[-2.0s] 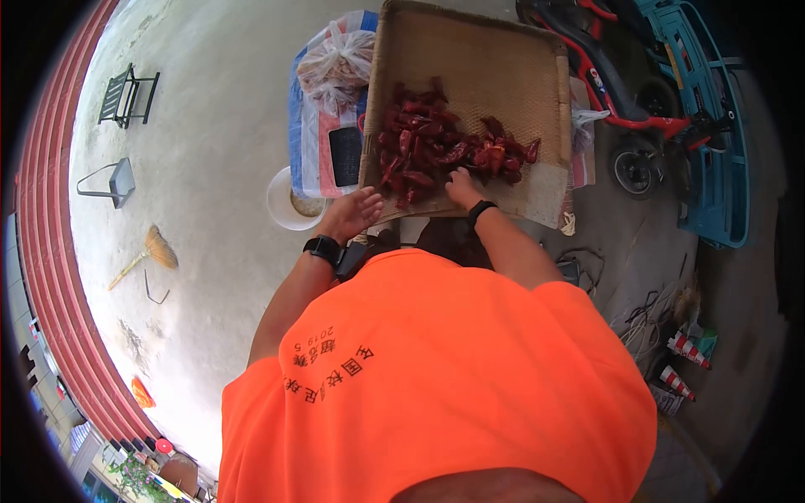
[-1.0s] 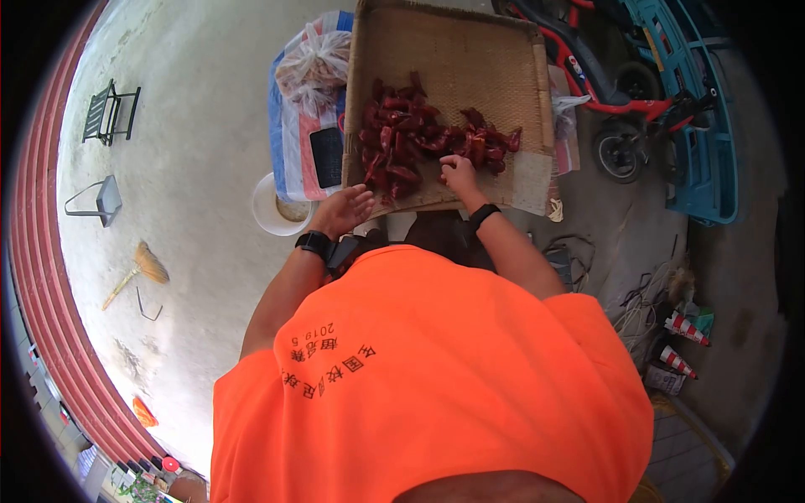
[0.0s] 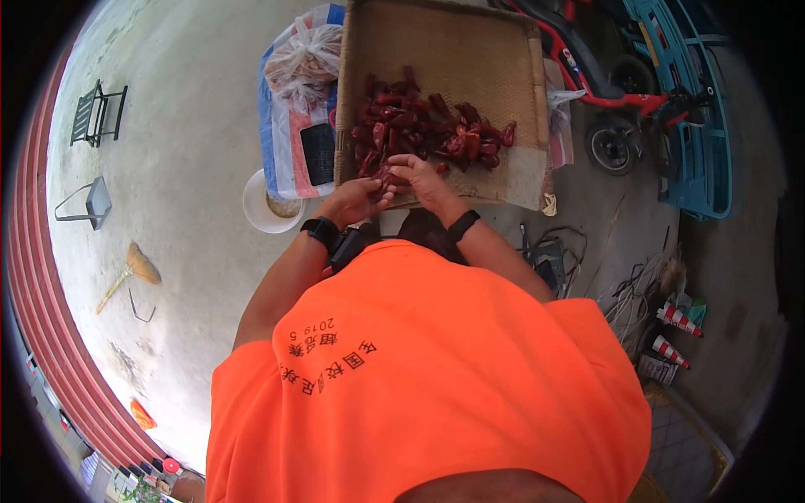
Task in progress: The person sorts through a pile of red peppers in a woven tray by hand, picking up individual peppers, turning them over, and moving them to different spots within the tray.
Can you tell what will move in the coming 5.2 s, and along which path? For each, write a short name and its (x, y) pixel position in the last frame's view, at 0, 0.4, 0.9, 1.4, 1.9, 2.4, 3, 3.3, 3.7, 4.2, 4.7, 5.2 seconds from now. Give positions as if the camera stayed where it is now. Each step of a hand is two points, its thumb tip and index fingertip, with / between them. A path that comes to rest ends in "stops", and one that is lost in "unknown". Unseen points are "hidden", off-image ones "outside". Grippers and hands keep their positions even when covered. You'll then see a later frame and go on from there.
small red pepper: (384, 177) (420, 171) (441, 171) (441, 171) (441, 171) (441, 171) (441, 171) (441, 171) (441, 171) (441, 171) (440, 172) hidden
dried red pepper: hidden hidden hidden (386, 159) (368, 196) (360, 192) (387, 183) (386, 191) (367, 194) (373, 199) hidden hidden
left hand: (380, 179)/(389, 180) (377, 189)/(384, 192) (365, 186)/(373, 187) (356, 181)/(363, 183) (372, 184)/(383, 186) (356, 178)/(364, 178) (371, 178)/(376, 179) (366, 182)/(371, 184) (353, 189)/(358, 191) (349, 191)/(350, 185) (342, 178)/(346, 176) (334, 183)/(341, 182)
right hand: (396, 165)/(390, 165) (422, 159)/(424, 162) (445, 140)/(446, 134) (391, 151)/(387, 144) (367, 203)/(362, 181) (362, 199)/(357, 184) (397, 177)/(394, 171) (392, 181)/(392, 182) (379, 194)/(380, 192) (388, 209)/(387, 202) (455, 160)/(453, 159) (400, 183)/(399, 174)

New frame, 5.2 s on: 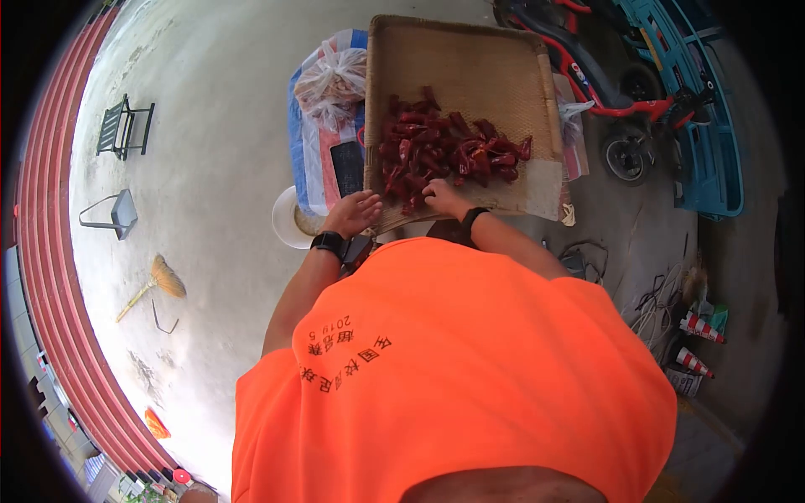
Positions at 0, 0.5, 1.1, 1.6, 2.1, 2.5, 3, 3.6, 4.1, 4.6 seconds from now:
dried red pepper: hidden hidden hidden (415, 195) (395, 205) (396, 209) (411, 209) hidden hidden hidden
dried red pepper: hidden hidden hidden hidden hidden hidden hidden hidden (424, 161) (397, 186)
left hand: (365, 194)/(371, 193) (371, 193)/(378, 193) (373, 195)/(381, 195) (376, 195)/(383, 197) (380, 206)/(382, 196) (387, 210)/(389, 203) (386, 204)/(389, 202) (379, 198)/(384, 199) (369, 199)/(374, 201) (377, 185)/(384, 184)
right hand: (426, 196)/(424, 187) (430, 191)/(428, 191) (429, 191)/(427, 191) (417, 182)/(416, 188) (403, 194)/(401, 199) (408, 204)/(405, 201) (427, 203)/(425, 199) (444, 173)/(445, 166) (427, 165)/(429, 162) (417, 168)/(408, 171)

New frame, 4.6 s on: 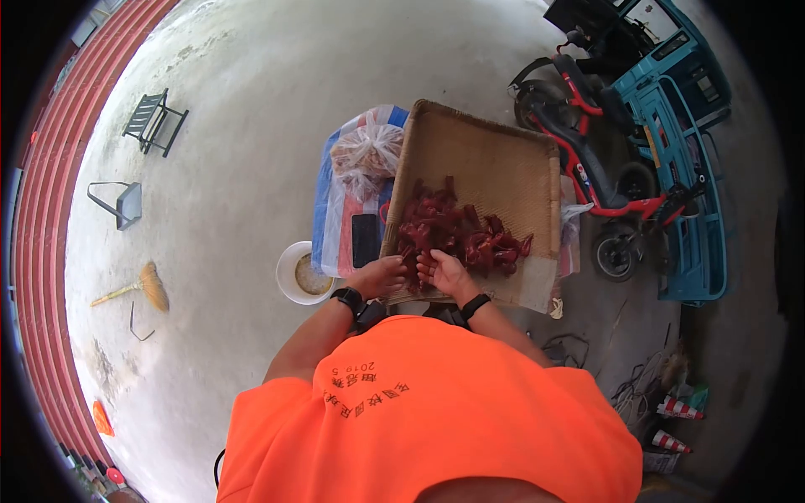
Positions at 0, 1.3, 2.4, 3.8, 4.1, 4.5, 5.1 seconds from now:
dried red pepper: hidden hidden hidden hidden hidden (453, 261) (411, 277)
left hand: (397, 261)/(401, 261) (391, 269)/(395, 270) (391, 273)/(395, 276) (396, 276)/(397, 275) (387, 276)/(389, 276) (379, 278)/(383, 278) (405, 266)/(410, 267)
right hand: (434, 252)/(426, 253) (464, 263)/(460, 265) (434, 288)/(432, 284) (488, 258)/(485, 257) (452, 260)/(450, 257) (459, 257)/(455, 258) (426, 274)/(421, 279)

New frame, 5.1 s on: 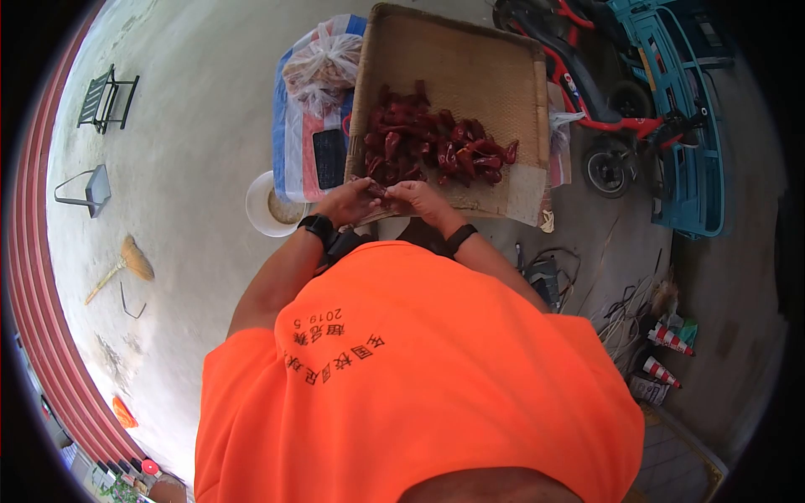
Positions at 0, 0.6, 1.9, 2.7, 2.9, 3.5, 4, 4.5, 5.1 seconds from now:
long red pepper: hidden hidden hidden (379, 194) (381, 199) (455, 162) hidden hidden hidden
long red pepper: hidden hidden hidden hidden hidden hidden hidden (426, 180) (376, 193)
left hand: (371, 181)/(377, 182) (370, 202)/(374, 195) (345, 197)/(350, 197) (374, 194)/(383, 197) (369, 200)/(374, 196) (362, 195)/(365, 196) (354, 198)/(359, 200) (355, 195)/(361, 197) (378, 195)/(382, 189)
right hand: (395, 187)/(391, 194) (386, 207)/(384, 202) (408, 176)/(411, 169) (392, 189)/(393, 182) (390, 192)/(385, 189) (460, 168)/(457, 168) (416, 186)/(415, 176) (434, 180)/(430, 180) (399, 187)/(393, 189)

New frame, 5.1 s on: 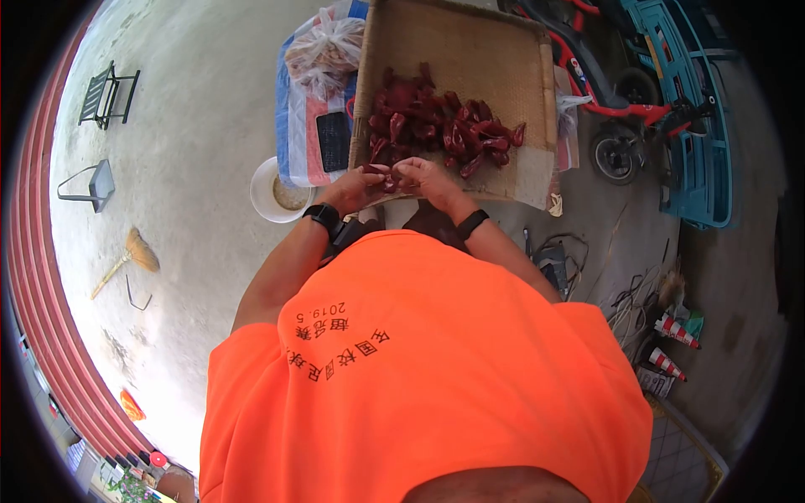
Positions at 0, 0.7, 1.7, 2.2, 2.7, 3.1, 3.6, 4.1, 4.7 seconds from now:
long red pepper: (381, 174) (420, 172) hidden hidden hidden hidden hidden hidden hidden
dried red pepper: hidden hidden (421, 170) (387, 176) (398, 175) hidden hidden hidden hidden
left hand: (383, 175)/(387, 169) (361, 176)/(363, 172) (371, 175)/(375, 177) (380, 178)/(387, 172) (378, 176)/(379, 174) (371, 174)/(374, 176) (364, 178)/(368, 181) (370, 177)/(376, 180) (382, 183)/(384, 172)
right hand: (404, 167)/(398, 169) (434, 169)/(433, 173) (421, 176)/(427, 168) (398, 179)/(395, 168) (414, 176)/(412, 171) (481, 141)/(481, 139) (392, 186)/(387, 179) (398, 177)/(389, 173) (398, 180)/(394, 179)

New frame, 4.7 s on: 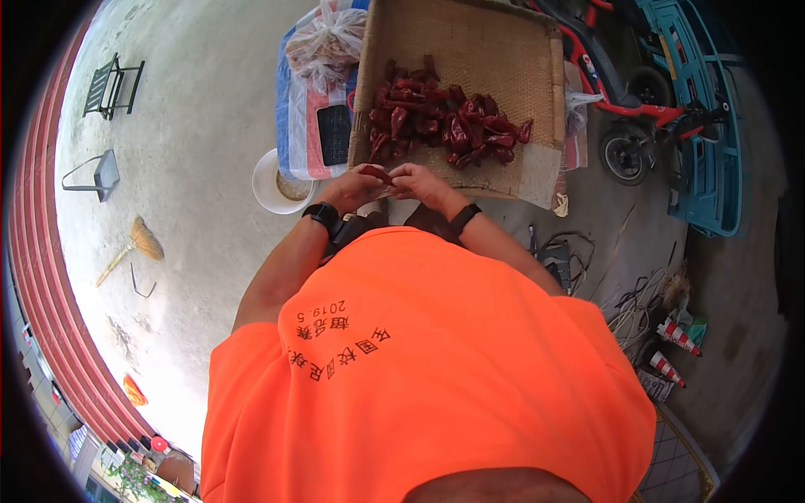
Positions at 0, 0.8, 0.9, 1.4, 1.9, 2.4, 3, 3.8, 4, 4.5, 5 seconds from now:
dried red pepper: hidden hidden hidden (418, 153) (379, 170) (389, 168) hidden hidden hidden hidden hidden
dried red pepper: hidden hidden hidden hidden hidden hidden hidden (407, 139) (413, 147) (383, 175) (404, 167)
left hand: (380, 180)/(382, 169) (361, 172)/(365, 173) (359, 172)/(363, 174) (351, 175)/(356, 177) (375, 163)/(383, 165) (379, 172)/(381, 167) (365, 171)/(369, 173) (353, 177)/(360, 179) (352, 175)/(359, 177) (375, 163)/(380, 165) (379, 170)/(384, 165)
right hand: (396, 177)/(393, 176) (442, 144)/(438, 143) (422, 147)/(420, 144) (422, 150)/(419, 147) (391, 176)/(385, 162) (403, 172)/(402, 165) (441, 135)/(441, 132) (413, 132)/(413, 132) (415, 136)/(412, 136) (394, 173)/(392, 169) (422, 159)/(420, 155)

